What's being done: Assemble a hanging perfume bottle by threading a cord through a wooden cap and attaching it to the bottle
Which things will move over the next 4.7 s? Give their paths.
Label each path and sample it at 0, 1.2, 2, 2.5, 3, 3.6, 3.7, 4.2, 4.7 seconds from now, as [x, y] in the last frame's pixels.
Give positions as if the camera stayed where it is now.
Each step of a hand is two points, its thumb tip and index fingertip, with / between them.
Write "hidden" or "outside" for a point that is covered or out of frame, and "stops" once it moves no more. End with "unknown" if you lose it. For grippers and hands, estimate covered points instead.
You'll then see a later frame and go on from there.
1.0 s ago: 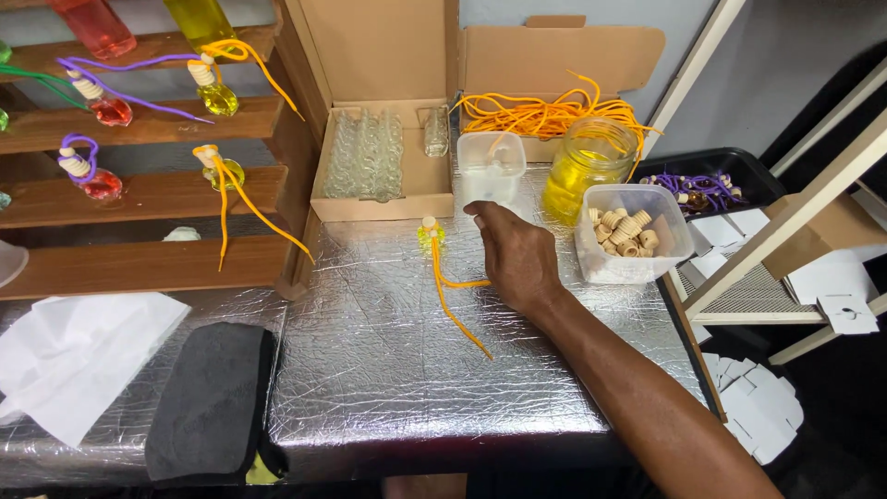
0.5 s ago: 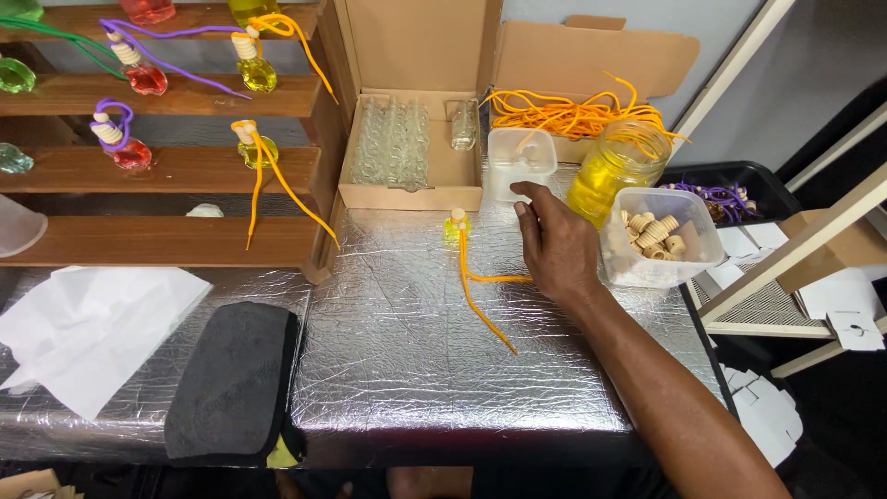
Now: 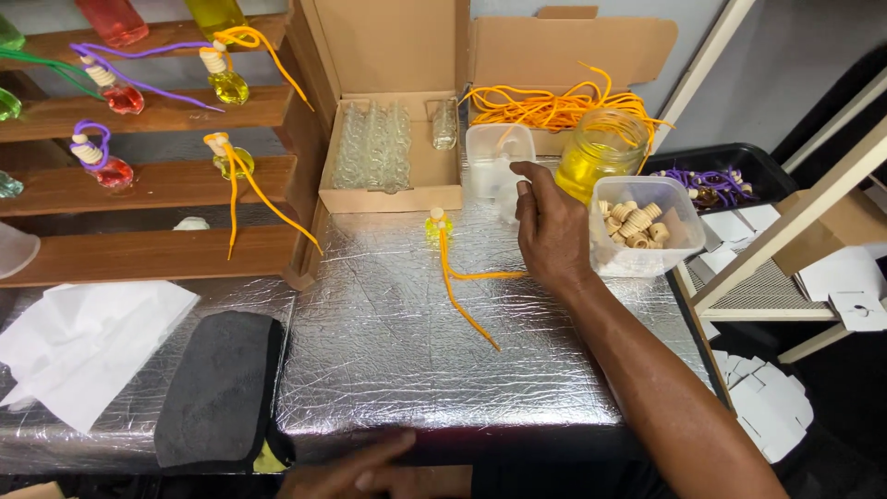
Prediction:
right hand: [528, 190]/[513, 168] [520, 208]/[499, 173] [462, 231]/[454, 216] [511, 195]/[496, 181] [510, 196]/[494, 182] [497, 210]/[482, 201] [497, 211]/[481, 201] [512, 194]/[497, 183] [504, 200]/[488, 189]

